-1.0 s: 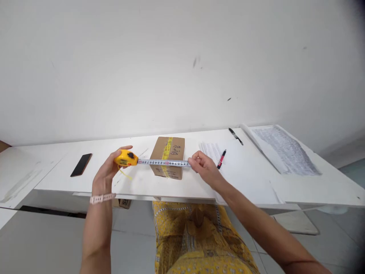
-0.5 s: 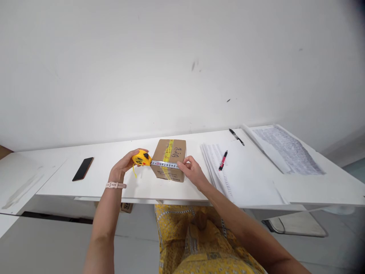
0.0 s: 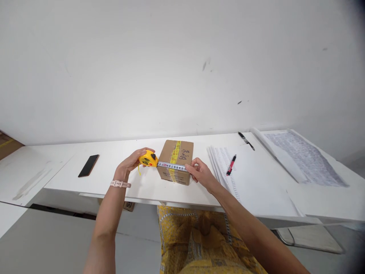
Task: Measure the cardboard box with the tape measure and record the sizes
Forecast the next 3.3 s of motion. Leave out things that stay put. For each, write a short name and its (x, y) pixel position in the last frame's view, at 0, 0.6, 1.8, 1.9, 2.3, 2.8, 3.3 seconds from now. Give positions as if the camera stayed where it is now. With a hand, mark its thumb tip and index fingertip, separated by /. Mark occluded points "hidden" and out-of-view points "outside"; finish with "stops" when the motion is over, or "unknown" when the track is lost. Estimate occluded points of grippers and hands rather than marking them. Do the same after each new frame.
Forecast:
yellow tape measure: (149, 159) (149, 165) (157, 186) (154, 183) (138, 167) (159, 177) (159, 175)
cardboard box with yellow tape: (176, 161) (176, 161) (178, 160) (178, 160) (166, 158) (160, 162) (159, 162)
left hand: (149, 151)/(155, 153) (147, 158)/(154, 157) (153, 185)/(155, 175) (150, 183)/(154, 171) (134, 167)/(140, 159) (158, 176)/(160, 166) (156, 172)/(163, 168)
right hand: (185, 164)/(193, 168) (186, 164)/(194, 167) (186, 172)/(187, 156) (188, 167)/(189, 154) (172, 150)/(173, 147) (166, 150)/(162, 148) (167, 150)/(154, 146)

